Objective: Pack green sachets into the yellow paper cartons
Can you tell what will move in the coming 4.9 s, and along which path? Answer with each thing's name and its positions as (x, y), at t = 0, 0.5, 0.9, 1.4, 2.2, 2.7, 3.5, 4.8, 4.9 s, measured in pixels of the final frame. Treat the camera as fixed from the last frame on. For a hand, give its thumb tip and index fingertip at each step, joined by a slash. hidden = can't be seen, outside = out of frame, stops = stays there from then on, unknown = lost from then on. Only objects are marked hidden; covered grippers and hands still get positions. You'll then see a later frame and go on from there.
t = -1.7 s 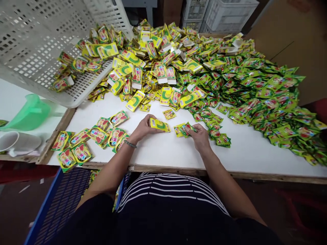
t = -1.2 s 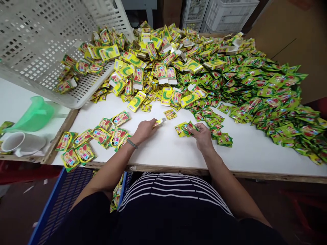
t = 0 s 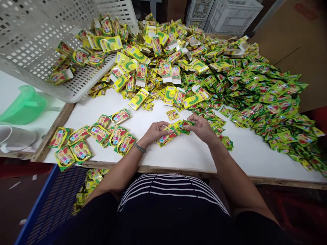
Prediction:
yellow paper carton: (167, 136) (166, 137) (167, 139) (165, 138) (164, 133) (165, 135) (165, 136) (139, 140) (139, 140)
small yellow sachet: (173, 114) (173, 114) (173, 114) (173, 114) (173, 114) (173, 114) (173, 114) (181, 120) (182, 120)
left hand: (175, 133)/(171, 128) (175, 135)/(172, 130) (174, 134)/(173, 128) (173, 131)/(170, 124) (167, 122)/(165, 121) (169, 127)/(162, 121) (168, 126)/(164, 121) (181, 118)/(175, 117) (183, 119)/(176, 118)
right hand: (182, 126)/(187, 124) (179, 128)/(180, 126) (174, 128)/(174, 123) (170, 126)/(169, 116) (170, 128)/(173, 120) (171, 126)/(168, 125) (170, 134)/(168, 125) (190, 125)/(195, 120) (191, 126)/(195, 123)

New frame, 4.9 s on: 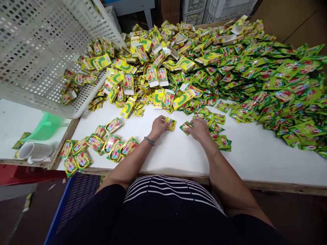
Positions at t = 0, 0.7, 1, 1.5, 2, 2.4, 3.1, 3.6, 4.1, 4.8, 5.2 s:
yellow paper carton: (128, 107) (128, 107) (128, 107) (138, 107) (164, 131) (168, 138) (168, 137) (168, 141) (163, 136) (165, 135) (165, 134)
small yellow sachet: (170, 124) (169, 128) (167, 126) (172, 117) (176, 119) hidden hidden hidden hidden hidden hidden
bunch of green sachets: (186, 127) (173, 132) (171, 132) (177, 122) (180, 123) (178, 128) (173, 129) hidden hidden hidden hidden
left hand: (173, 122)/(167, 122) (175, 131)/(171, 133) (170, 127)/(165, 125) (142, 113)/(139, 112) (167, 125)/(166, 125) (173, 132)/(171, 129) (173, 129)/(172, 133) (175, 135)/(175, 134) (166, 126)/(163, 124) stops
right hand: (184, 128)/(189, 124) (173, 130)/(175, 121) (169, 131)/(171, 125) (176, 123)/(178, 119) (182, 122)/(183, 120) (177, 127)/(177, 123) (175, 128)/(172, 117) (172, 131)/(170, 122) (167, 128)/(169, 129) (168, 126)/(168, 124) (171, 127)/(168, 125)

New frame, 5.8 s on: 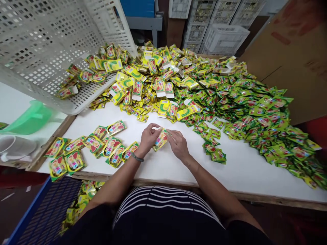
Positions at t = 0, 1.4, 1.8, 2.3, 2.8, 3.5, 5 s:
yellow paper carton: (161, 140) (109, 162) stops
yellow paper carton: (185, 112) (157, 137) (156, 140) (151, 137) (147, 130) (155, 139) (158, 139)
bunch of green sachets: hidden (166, 130) (165, 132) (159, 128) (151, 121) (167, 134) hidden
left hand: (165, 129)/(161, 129) (160, 137)/(160, 133) (157, 137)/(158, 134) (151, 133)/(150, 130) (143, 125)/(140, 124) (157, 136)/(157, 134) (159, 135)/(158, 128)
right hand: (168, 135)/(166, 128) (166, 126)/(166, 122) (163, 128)/(165, 126) (157, 120)/(157, 116) (156, 122)/(154, 118) (167, 133)/(164, 133) (162, 131)/(161, 130)

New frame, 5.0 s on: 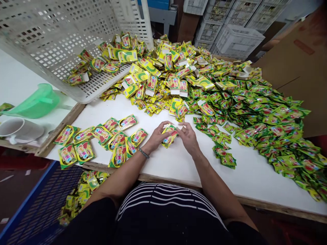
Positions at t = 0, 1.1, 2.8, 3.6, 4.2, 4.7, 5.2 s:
yellow paper carton: (170, 136) (170, 137) (132, 125) stops
yellow paper carton: (182, 110) (182, 110) (164, 130) (165, 133) (167, 134) stops
left hand: (175, 132)/(172, 125) (174, 129)/(171, 127) (168, 126)/(164, 124) (167, 129)/(164, 130) (172, 128)/(169, 129) (174, 131)/(172, 129) (175, 129)/(170, 126)
right hand: (177, 128)/(174, 127) (176, 135)/(174, 132) unknown

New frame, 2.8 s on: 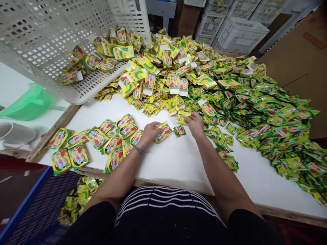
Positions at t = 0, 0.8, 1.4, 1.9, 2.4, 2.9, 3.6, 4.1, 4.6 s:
yellow paper carton: (162, 132) (164, 136) (166, 137) (168, 139) (166, 138) (167, 132) (166, 138) (167, 138) (152, 135)
left hand: (167, 129)/(163, 126) (165, 131)/(162, 132) (170, 132)/(168, 131) (173, 135)/(171, 132) (173, 133)/(169, 129) (169, 126)/(165, 119) (170, 130)/(164, 125) (170, 129)/(166, 126) (155, 128)/(153, 126)

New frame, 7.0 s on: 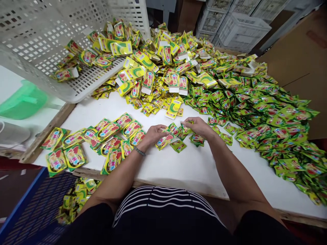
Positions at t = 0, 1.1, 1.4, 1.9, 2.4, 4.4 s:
left hand: (173, 134)/(169, 130) (172, 136)/(170, 129) (173, 137)/(171, 130) (174, 138)/(172, 130) (175, 138)/(171, 129) (171, 130)/(164, 124)

